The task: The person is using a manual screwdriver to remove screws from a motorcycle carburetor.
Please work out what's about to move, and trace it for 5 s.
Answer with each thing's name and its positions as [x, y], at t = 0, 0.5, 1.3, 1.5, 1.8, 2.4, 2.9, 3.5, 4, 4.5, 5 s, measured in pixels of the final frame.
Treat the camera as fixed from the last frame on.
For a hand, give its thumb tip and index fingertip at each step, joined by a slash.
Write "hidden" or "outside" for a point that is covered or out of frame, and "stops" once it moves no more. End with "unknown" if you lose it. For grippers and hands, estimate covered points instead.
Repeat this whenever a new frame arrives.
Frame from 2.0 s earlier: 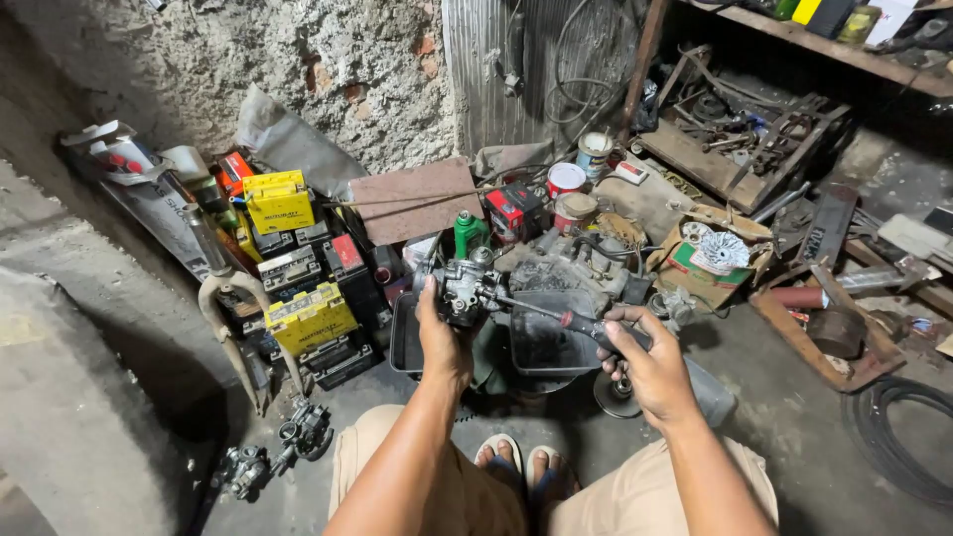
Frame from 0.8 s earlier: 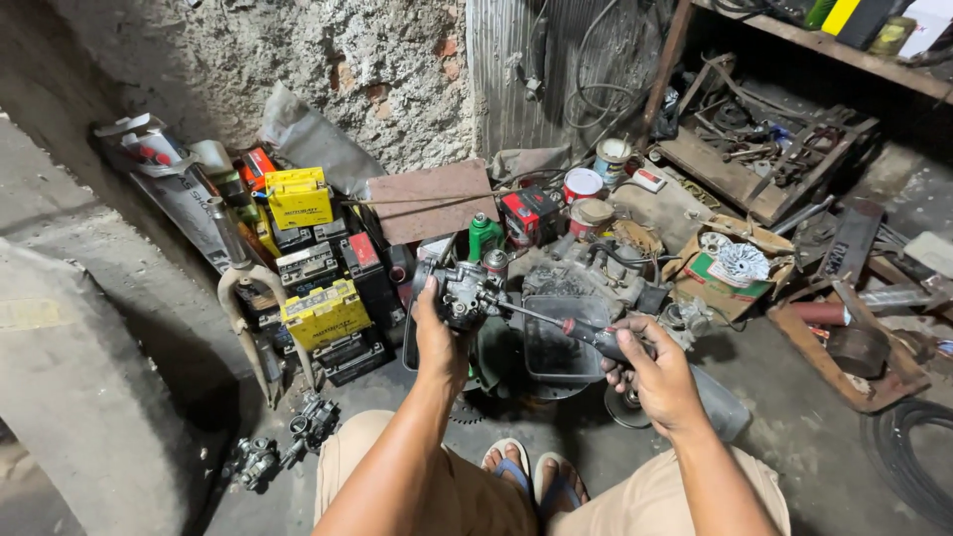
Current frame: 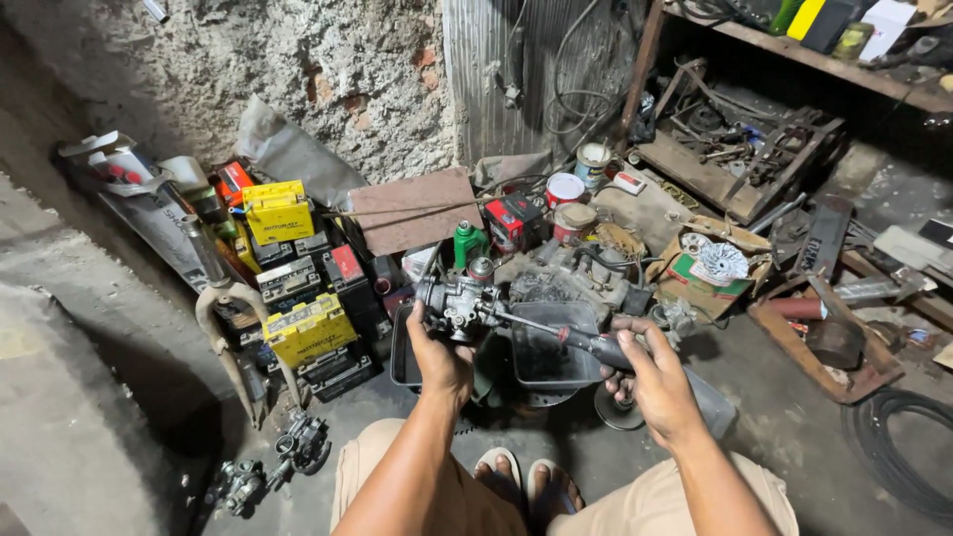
left hand: [417, 305]/[443, 287] [419, 300]/[443, 291] [424, 304]/[452, 296] [421, 306]/[448, 297] [424, 304]/[452, 298] [419, 309]/[434, 301] [413, 300]/[437, 290] [427, 290]/[436, 303] [429, 285]/[436, 298] [431, 287]/[416, 310] [428, 287]/[413, 306]
right hand: [625, 339]/[613, 326] [617, 341]/[604, 334] [634, 332]/[615, 333] [625, 340]/[616, 332] [616, 349]/[614, 332] [606, 349]/[601, 341] [611, 341]/[605, 337] [623, 334]/[611, 334] [624, 336]/[613, 338] [618, 336]/[606, 337] [611, 340]/[603, 340]

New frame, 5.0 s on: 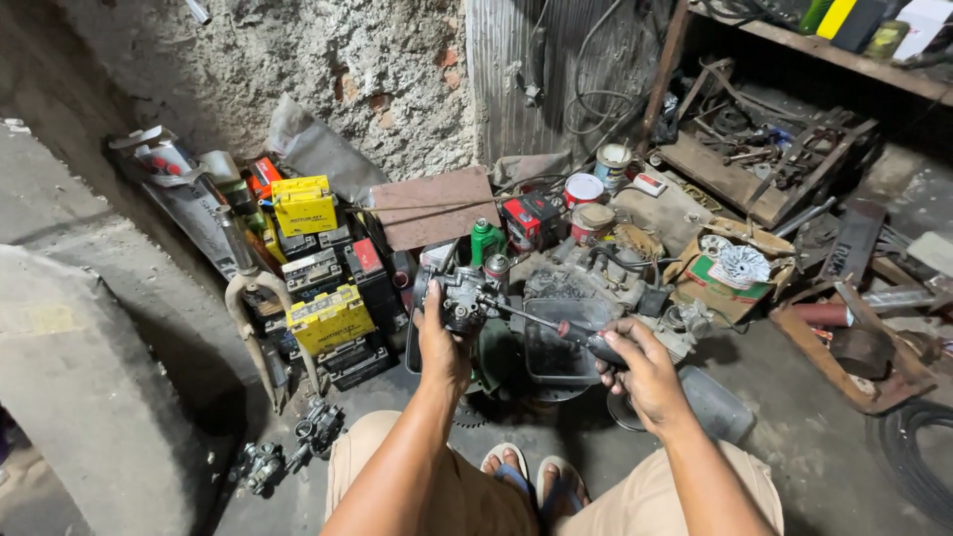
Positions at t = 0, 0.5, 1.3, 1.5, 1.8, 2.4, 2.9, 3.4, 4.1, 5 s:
silver metal carburetor: [463, 298] [472, 300] [470, 297] [471, 297] [468, 295] [453, 285] [452, 278] [457, 283] stops
black and red screwdriver: [564, 329] [567, 329] [567, 326] [574, 322] [578, 322] [562, 302] [564, 303] [569, 311] stops
left hand: [430, 276]/[418, 296] [438, 278]/[425, 307] [436, 278]/[422, 306] [436, 279]/[425, 301] [428, 274]/[442, 282] [416, 257]/[440, 267] [410, 255]/[424, 271] [420, 263]/[433, 278] stops
right hand: [612, 333]/[604, 332] [617, 326]/[612, 331] [619, 330]/[617, 329] [628, 319]/[619, 326] [634, 312]/[619, 324] [630, 289]/[613, 306] [622, 297]/[612, 308] [627, 308]/[615, 310] [633, 314]/[619, 316] [632, 312]/[618, 319]

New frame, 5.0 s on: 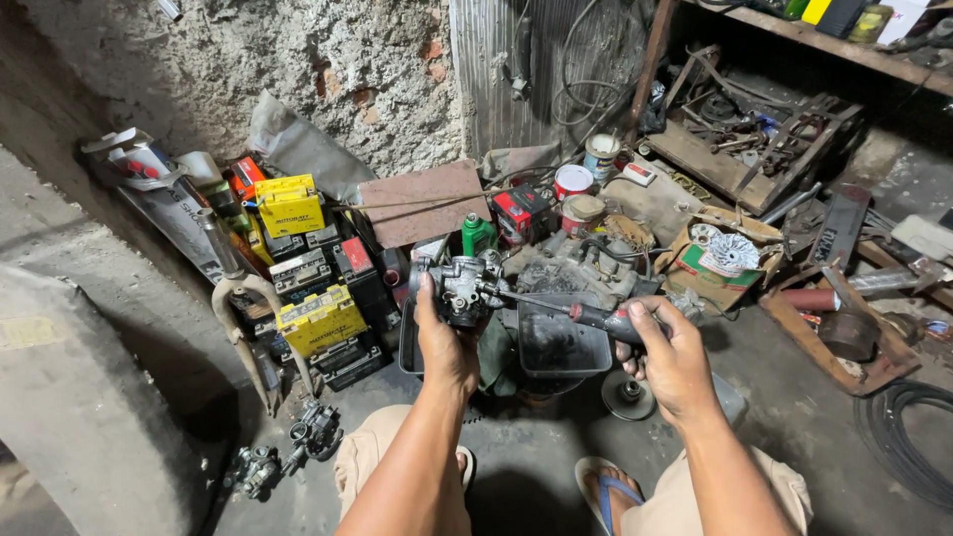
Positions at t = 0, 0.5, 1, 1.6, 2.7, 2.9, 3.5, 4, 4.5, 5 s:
silver metal carburetor: [462, 287] [466, 287] [461, 283] [464, 267] [463, 277] stops
black and red screwdriver: [576, 311] [577, 310] [572, 304] [579, 289] [576, 304] stops
right hand: [636, 307]/[623, 313] [639, 301]/[624, 308] [623, 295]/[617, 306] [637, 277]/[622, 291] [634, 298]/[623, 297] [627, 300]/[617, 297] [627, 302]/[611, 304] [624, 303]/[614, 297] stops

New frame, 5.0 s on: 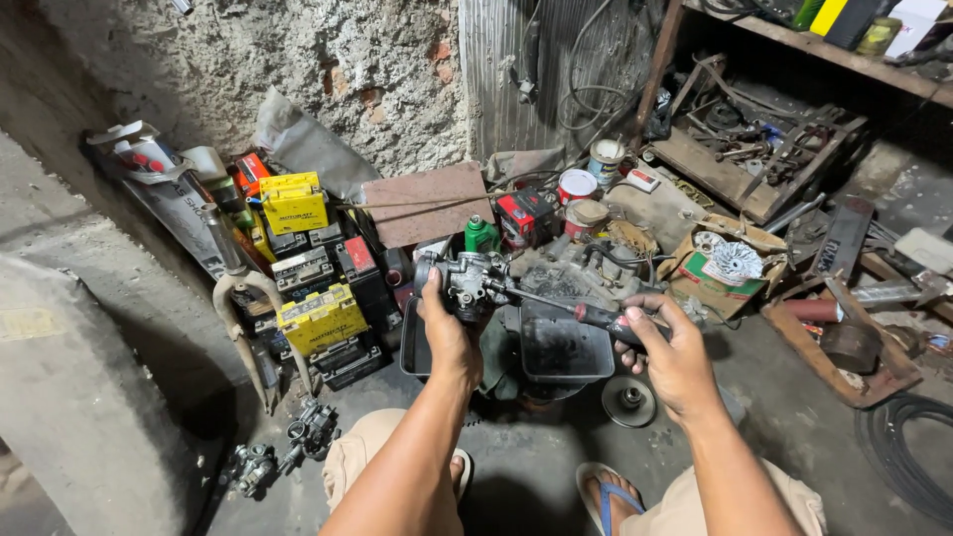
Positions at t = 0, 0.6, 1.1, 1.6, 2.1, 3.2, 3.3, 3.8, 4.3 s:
right hand: [633, 309]/[626, 302] [630, 312]/[629, 303] [624, 319]/[627, 302] [638, 305]/[630, 305] [629, 309]/[625, 317] [633, 309]/[626, 312] [631, 309]/[625, 309] [632, 307]/[627, 304] [617, 322]/[618, 306]

